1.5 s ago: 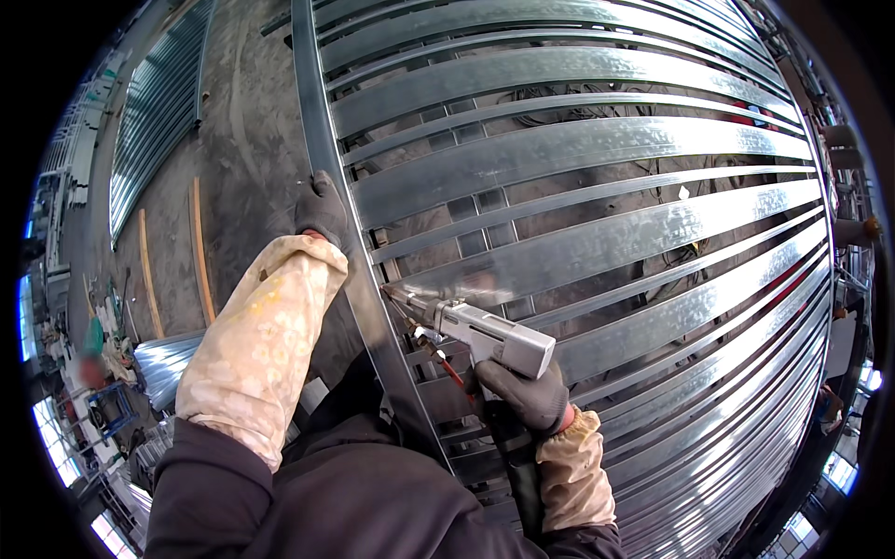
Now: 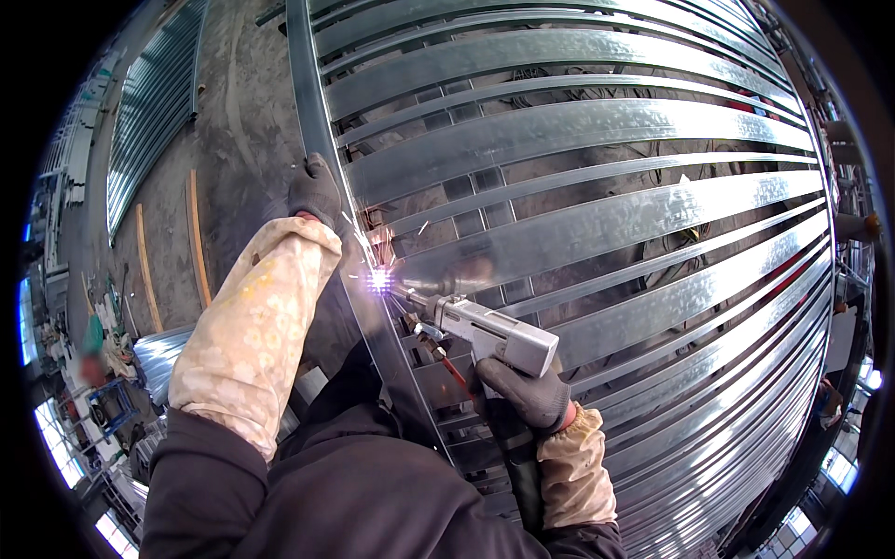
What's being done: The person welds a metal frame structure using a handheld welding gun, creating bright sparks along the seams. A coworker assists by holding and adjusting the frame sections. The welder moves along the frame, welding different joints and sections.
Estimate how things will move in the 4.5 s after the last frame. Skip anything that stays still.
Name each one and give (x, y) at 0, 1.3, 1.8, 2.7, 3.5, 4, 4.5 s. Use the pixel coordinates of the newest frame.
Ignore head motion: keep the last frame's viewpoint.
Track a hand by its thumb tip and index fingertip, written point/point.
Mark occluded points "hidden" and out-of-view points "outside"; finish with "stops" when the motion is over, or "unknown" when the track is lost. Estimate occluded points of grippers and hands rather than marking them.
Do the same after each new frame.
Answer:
silver handheld welding gun: (492, 334) (495, 343) (496, 346) (499, 366) (501, 368) (575, 406) hidden
left hand: (312, 153)/(317, 165) (313, 148)/(316, 162) (315, 147)/(313, 161) (306, 147)/(310, 161) (313, 145)/(317, 158) (327, 165)/(313, 164) (348, 130)/(340, 124)
right hand: (483, 370)/(472, 342) (488, 373)/(478, 374) (489, 374)/(478, 372) (490, 396)/(481, 387) (493, 399)/(480, 390) (559, 444)/(552, 408) unknown

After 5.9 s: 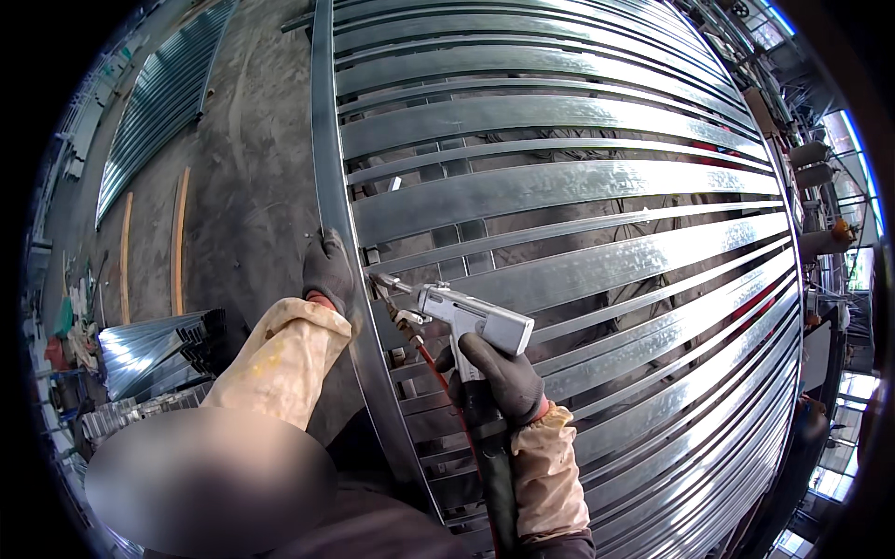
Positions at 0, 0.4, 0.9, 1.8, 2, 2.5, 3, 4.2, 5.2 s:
silver handheld welding gun: (473, 317) (470, 312) (470, 312) (472, 316) (472, 319) (480, 331) (481, 344) (483, 352) (485, 365)
right hand: (471, 336)/(449, 351) (467, 331)/(447, 346) (463, 334)/(448, 352) (463, 343)/(454, 363) (464, 348)/(454, 359) (471, 359)/(457, 365) (475, 372)/(460, 387) (474, 381)/(462, 383) (478, 390)/(468, 401)

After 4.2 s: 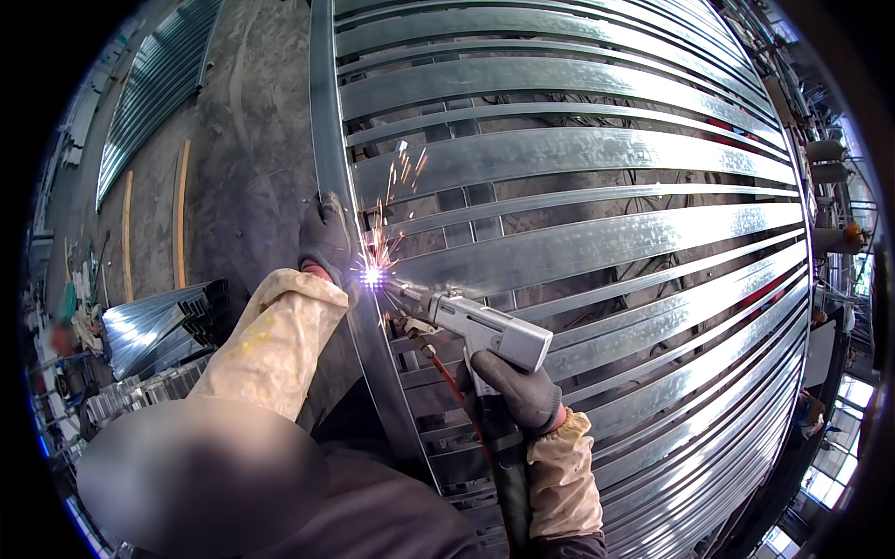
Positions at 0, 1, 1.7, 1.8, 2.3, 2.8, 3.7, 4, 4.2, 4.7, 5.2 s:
silver handheld welding gun: (488, 327) (490, 341) (492, 351) (490, 352) (492, 360) (494, 366) (498, 378) (504, 387) (508, 397) (502, 401) (502, 404)
right hand: (478, 358)/(465, 359) (482, 368)/(471, 379) (485, 377)/(474, 394) (484, 379)/(473, 397) (484, 389)/(473, 402) (487, 397)/(472, 394) (490, 407)/(477, 399) (495, 417)/(480, 395) (499, 426)/(486, 400) (495, 430)/(479, 422) (494, 433)/(482, 431)

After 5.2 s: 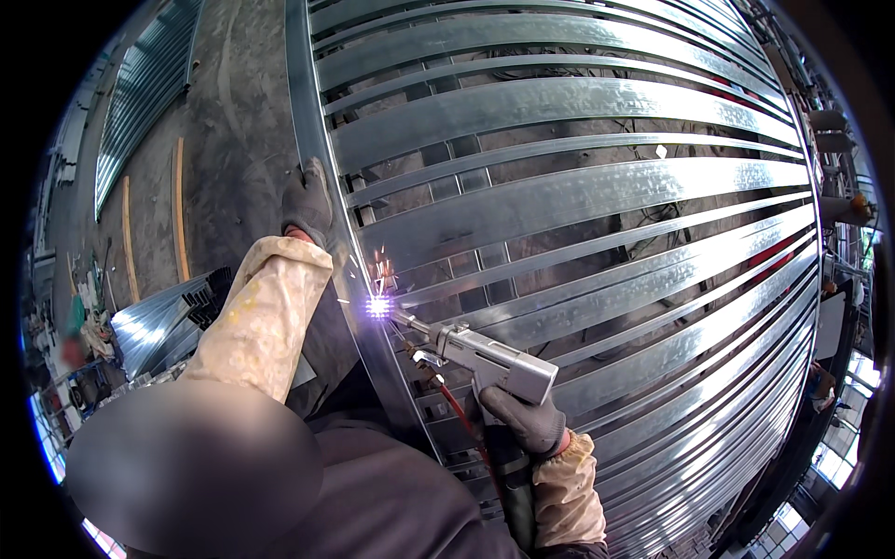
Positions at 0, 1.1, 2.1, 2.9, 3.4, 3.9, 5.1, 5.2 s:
silver handheld welding gun: (495, 362) (499, 380) (502, 394) (504, 401) (504, 405) (506, 410) (508, 421) (508, 422)
right hand: (487, 393)/(475, 392) (491, 408)/(478, 393) (493, 423)/(483, 409) (495, 429)/(486, 424) (495, 434)/(487, 426) (497, 438)/(489, 430) (500, 448)/(492, 440) (500, 449)/(492, 441)

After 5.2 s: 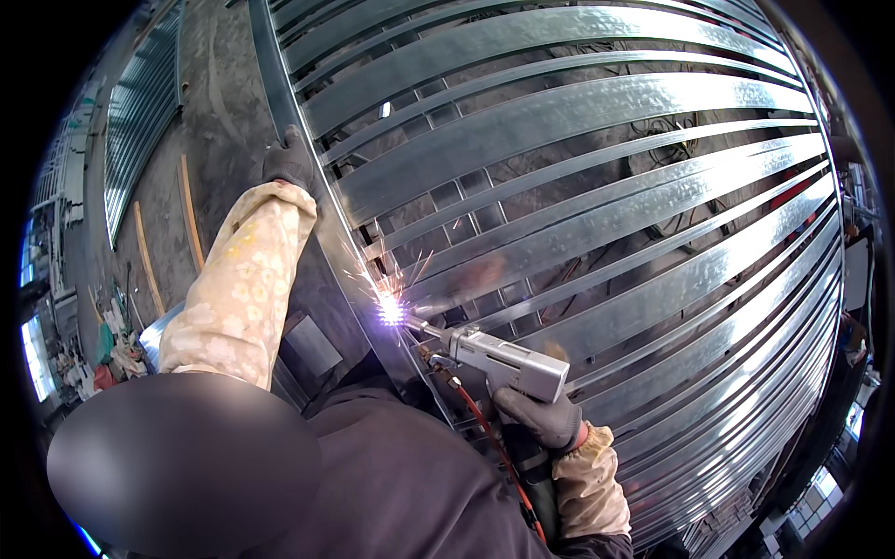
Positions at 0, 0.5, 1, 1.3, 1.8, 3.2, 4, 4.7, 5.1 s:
silver handheld welding gun: (508, 362) (510, 368) (510, 375) (511, 376) (518, 388) (519, 402) (519, 409) (573, 435) outside
left hand: (290, 125)/(287, 147) (290, 126)/(289, 147) (289, 126)/(287, 146) (289, 125)/(287, 146) (291, 124)/(286, 145) (288, 120)/(282, 144) (287, 122)/(279, 145) (296, 117)/(293, 144) (309, 109)/(301, 132)
right hand: (499, 393)/(492, 386) (503, 400)/(493, 392) (504, 406)/(494, 383) (505, 408)/(493, 391) (513, 418)/(500, 386) (513, 433)/(501, 416) (514, 440)/(503, 421) (560, 471)/(552, 443) outside

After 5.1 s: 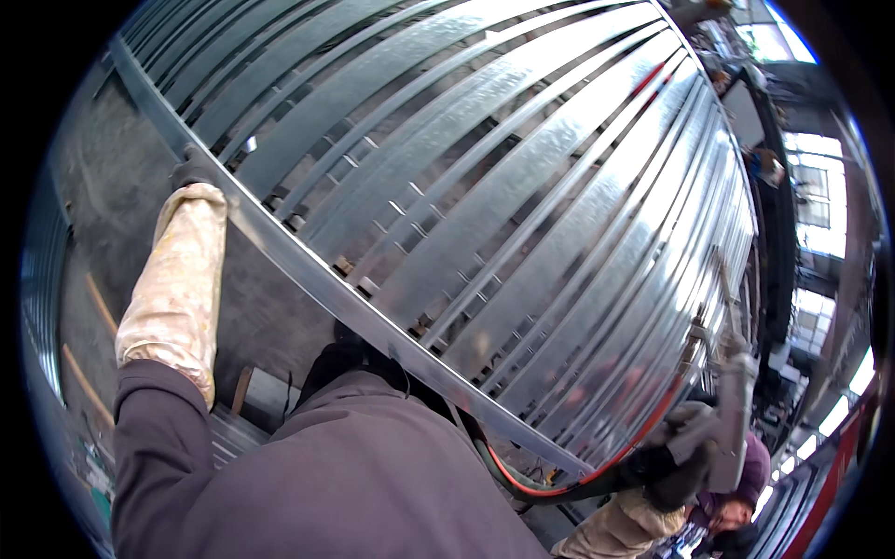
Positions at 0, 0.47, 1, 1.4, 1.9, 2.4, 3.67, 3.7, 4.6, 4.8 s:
silver handheld welding gun: (731, 412) outside (802, 355) (522, 298) (486, 294) (486, 291) (493, 300) (493, 300) (498, 308) (502, 310)
lit cigarette: hidden hidden (318, 348) (426, 365) (423, 354) (424, 354) (433, 359) (433, 359) (442, 364) (444, 366)
left hand: (194, 141)/(190, 169) (211, 158)/(193, 177) (344, 351)/(320, 329) (453, 388)/(445, 349) (458, 380)/(441, 336) (459, 381)/(442, 336) (462, 388)/(453, 344) (463, 388)/(454, 344) (463, 391)/(464, 349) (465, 392)/(467, 351)
right hand: (710, 448)/(687, 414) outside (772, 403)/(756, 381) (531, 317)/(512, 319) (492, 318)/(476, 320) (492, 317)/(477, 316) (501, 324)/(486, 319) (501, 324)/(486, 319) (504, 334)/(492, 333) (508, 335)/(496, 337)

